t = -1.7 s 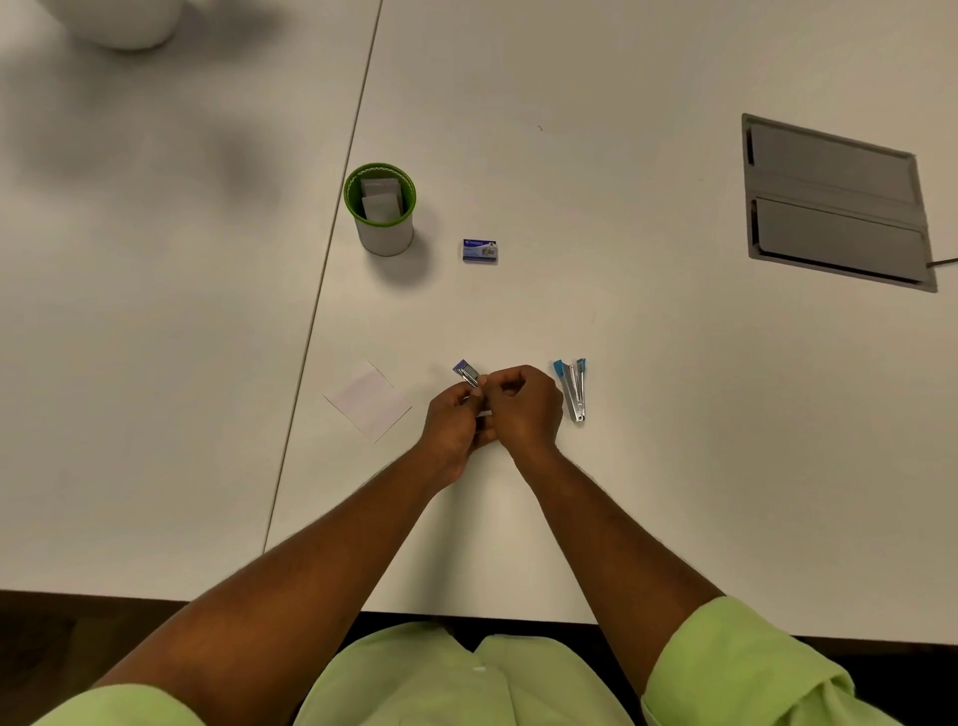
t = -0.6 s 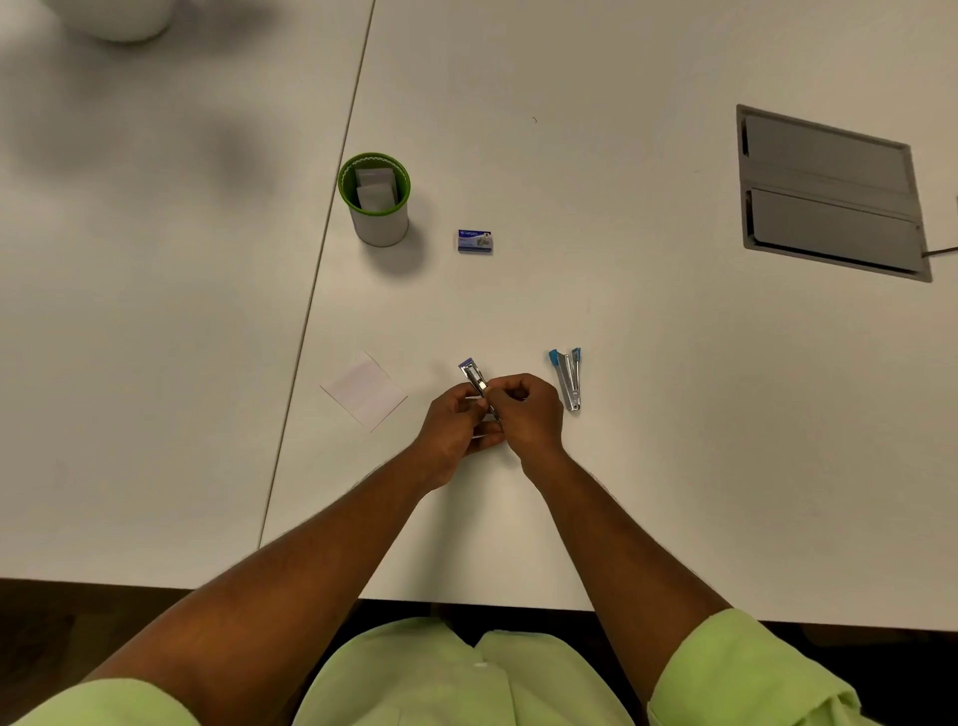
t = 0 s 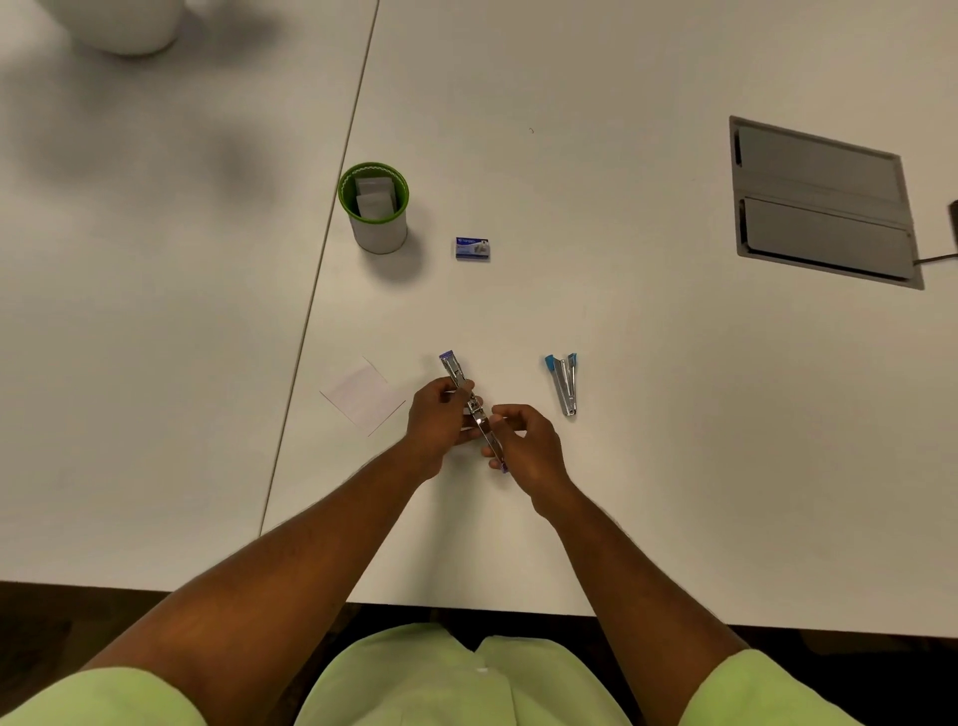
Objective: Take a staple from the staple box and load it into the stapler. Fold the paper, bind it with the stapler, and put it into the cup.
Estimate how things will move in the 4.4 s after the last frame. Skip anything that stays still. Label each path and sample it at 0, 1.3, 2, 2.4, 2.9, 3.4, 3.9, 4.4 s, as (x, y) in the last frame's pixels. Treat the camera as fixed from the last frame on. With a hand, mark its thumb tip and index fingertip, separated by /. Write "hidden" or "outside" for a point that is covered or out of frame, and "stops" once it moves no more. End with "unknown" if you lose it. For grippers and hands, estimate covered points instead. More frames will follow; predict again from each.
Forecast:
dark blue and silver stapler: (473, 409) (491, 400) (494, 393) (494, 378) (510, 378) (504, 376) (509, 368) (509, 368)
small white paper: (362, 397) (362, 397) (362, 397) (362, 397) (362, 397) (352, 388) (347, 382) (376, 394)
left hand: (471, 386)/(475, 389) (500, 418)/(495, 409) (498, 409)/(497, 407) (494, 399)/(501, 385) (374, 386)/(369, 356) (367, 418)/(323, 375) (371, 416)/(347, 378) (386, 392)/(394, 371)
right hand: (496, 416)/(494, 412) (502, 374)/(492, 376) (494, 372)/(495, 366) (486, 381)/(498, 364) (498, 380)/(517, 372) (496, 380)/(526, 364) (414, 400)/(421, 378) (416, 401)/(403, 373)

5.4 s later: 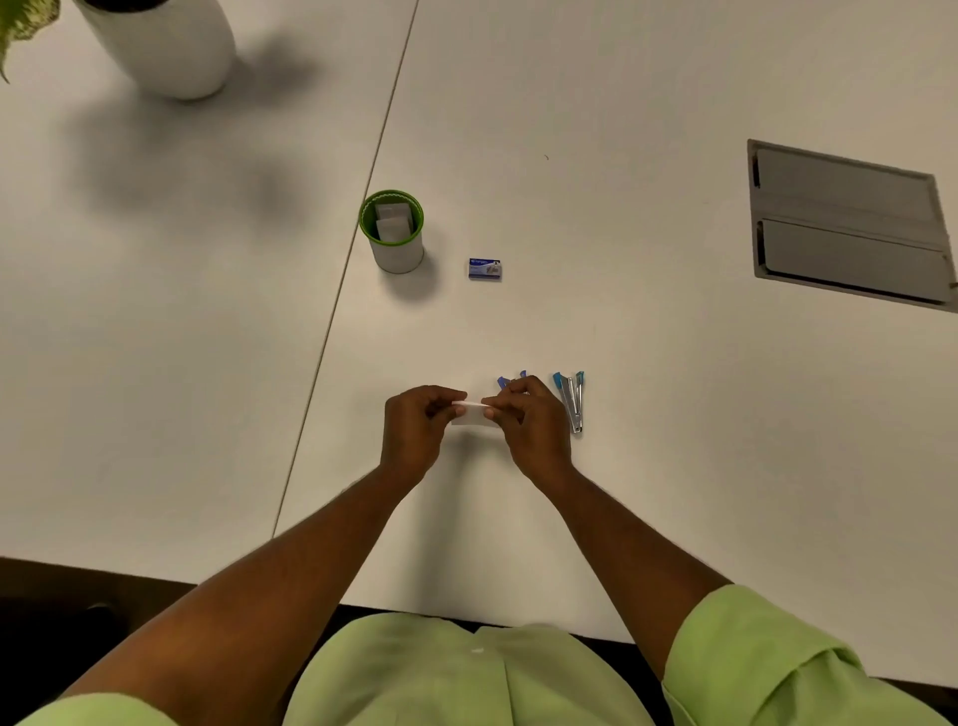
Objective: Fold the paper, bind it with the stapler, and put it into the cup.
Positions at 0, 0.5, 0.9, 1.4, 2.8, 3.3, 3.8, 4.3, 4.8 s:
dark blue and silver stapler: (512, 380) (512, 380) (512, 380) (512, 380) (512, 380) (512, 380) (516, 393) (486, 424) (473, 419)
small white paper: (472, 412) (472, 409) (464, 403) (464, 407) (466, 389) (455, 395) (444, 397) (447, 399) (457, 408)
left hand: (456, 410)/(459, 397) (454, 396)/(461, 400) (456, 403)/(455, 399) (460, 404)/(456, 397) (459, 393)/(457, 400) (447, 400)/(444, 394) (441, 393)/(440, 385) (445, 389)/(446, 382) (457, 396)/(457, 389)
right hand: (487, 411)/(485, 400) (492, 399)/(491, 401) (480, 403)/(488, 386) (475, 394)/(474, 393) (491, 405)/(492, 387) (495, 390)/(508, 390) (514, 412)/(537, 381) (482, 434)/(484, 411) (476, 406)/(470, 412)

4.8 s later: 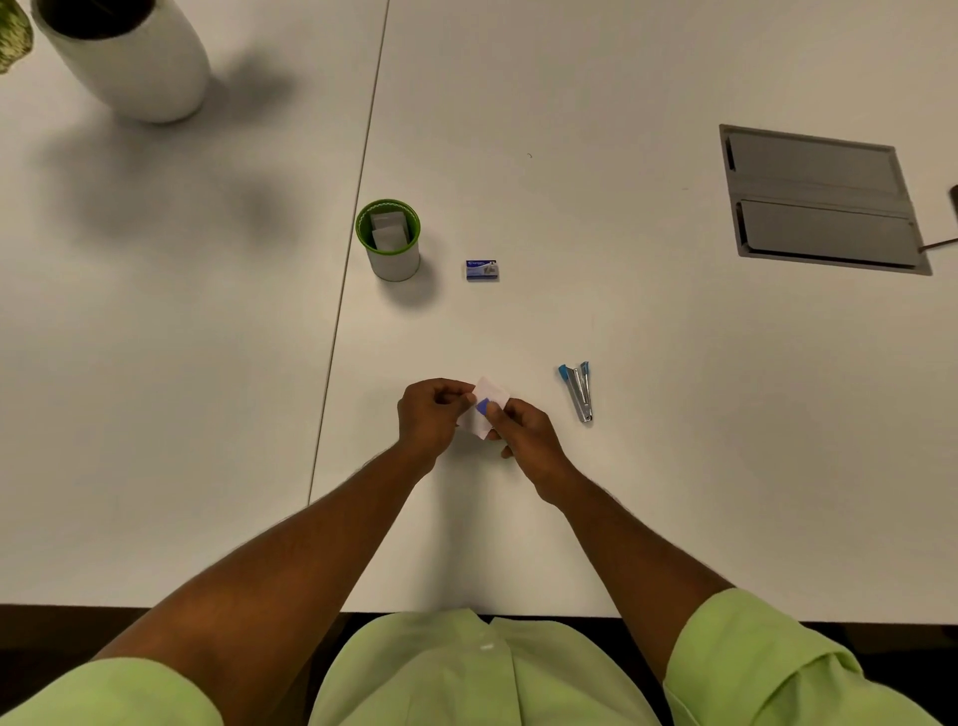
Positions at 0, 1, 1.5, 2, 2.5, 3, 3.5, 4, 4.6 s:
dark blue and silver stapler: (491, 418) (493, 413) (494, 420) (527, 423) (537, 394) (538, 382) (541, 367) stops
small white paper: (484, 407) (495, 403) (491, 408) (481, 410) (475, 404) (475, 400) (477, 393) (482, 391) (492, 373)
left hand: (471, 396)/(470, 390) (483, 396)/(483, 391) (480, 398)/(480, 397) (475, 407)/(466, 397) (467, 404)/(463, 399) (462, 395)/(459, 392) (468, 392)/(455, 387) (466, 376)/(474, 390) (480, 371)/(478, 371)
right hand: (490, 405)/(485, 411) (488, 405)/(495, 412) (484, 411)/(488, 417) (524, 414)/(517, 420) (529, 401)/(541, 394) (528, 401)/(549, 386) (521, 395)/(523, 365) (496, 390)/(496, 384) (506, 373)/(507, 353)

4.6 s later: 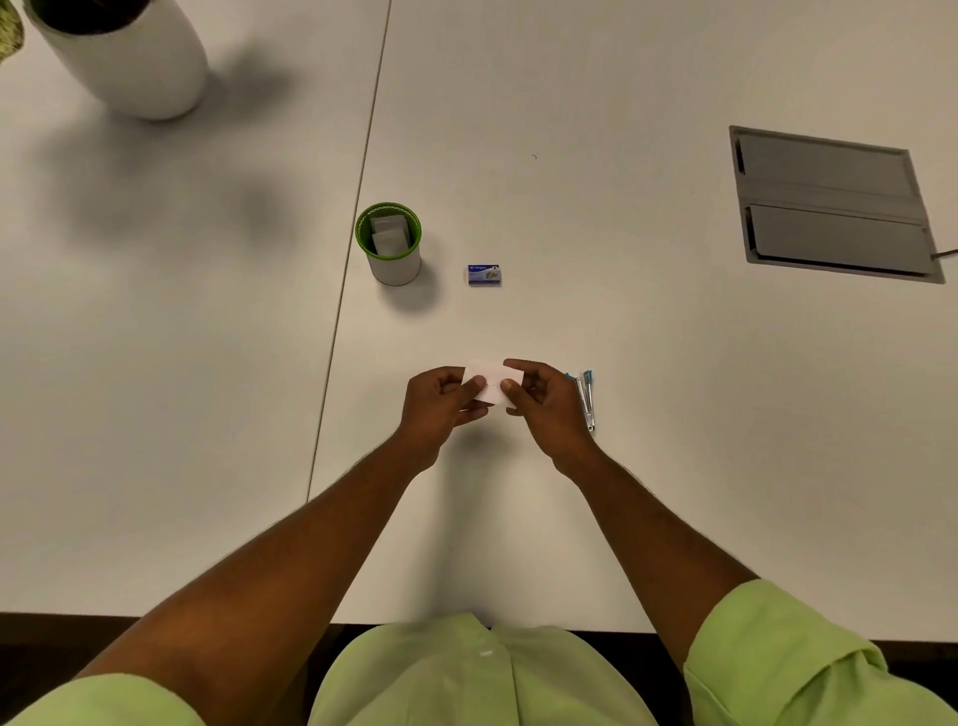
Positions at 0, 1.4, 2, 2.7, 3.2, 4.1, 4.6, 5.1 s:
small white paper: (493, 383) (497, 397) (498, 396) (494, 404) (496, 408) (464, 352) (417, 237) (388, 234)
left hand: (481, 382)/(478, 382) (482, 399)/(474, 393) (471, 369)/(474, 398) (485, 401)/(479, 396) (473, 399)/(480, 399) (404, 367)/(397, 353) (376, 362)/(350, 327) (375, 362)/(352, 324)
right hand: (507, 384)/(509, 363) (503, 397)/(506, 382) (506, 402)/(508, 391) (490, 400)/(504, 391) (516, 404)/(514, 396) (497, 353)/(491, 344) (452, 233)/(447, 224) (409, 217)/(401, 215)

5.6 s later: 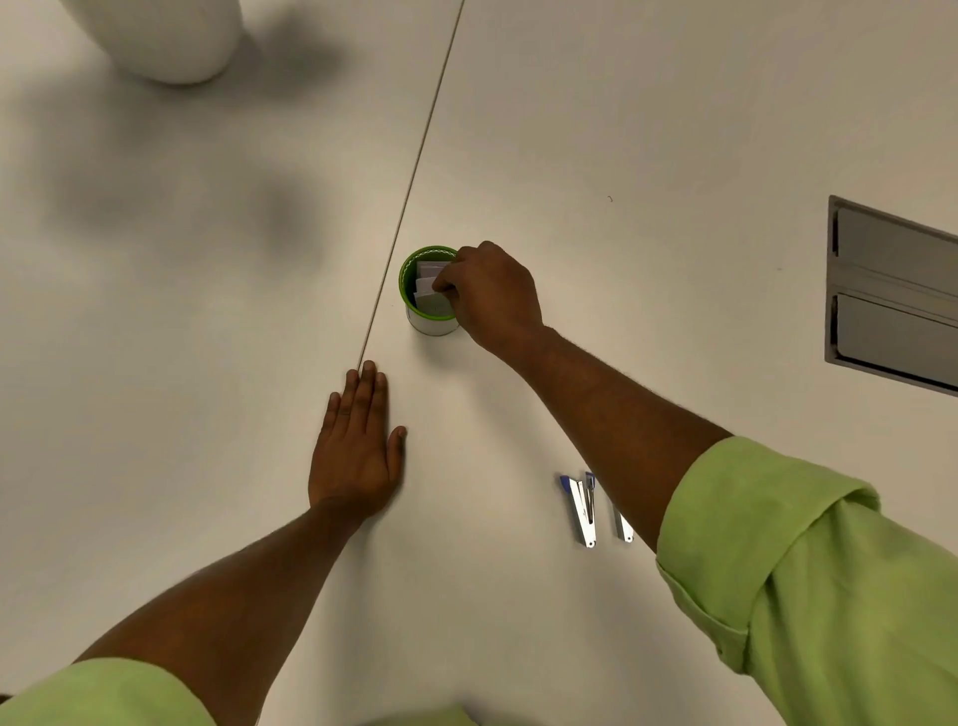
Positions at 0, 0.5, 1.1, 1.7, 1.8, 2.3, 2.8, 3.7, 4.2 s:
dark blue and silver stapler: (581, 507) (581, 507) (581, 507) (581, 507) (581, 507) (594, 506) (578, 491) (516, 431) (512, 428)
light blue and silver stapler: (623, 522) (623, 522) (630, 514) (637, 506) (635, 509) (625, 509) (609, 503) (563, 442) (559, 442)
left hand: (395, 427)/(374, 378) (395, 428)/(374, 377) (396, 432)/(373, 381) (526, 505)/(513, 469) (558, 507)/(541, 487) (604, 506)/(574, 498) (587, 491)/(558, 487) (528, 435)/(495, 424) (525, 430)/(487, 419)
right hand: (445, 283)/(437, 280) (462, 280)/(449, 274) (536, 390)/(525, 386) (618, 488)/(641, 467) (613, 500)/(642, 473) (604, 507)/(627, 489) (586, 503)/(606, 497) (538, 445)/(571, 429) (533, 443)/(568, 430)

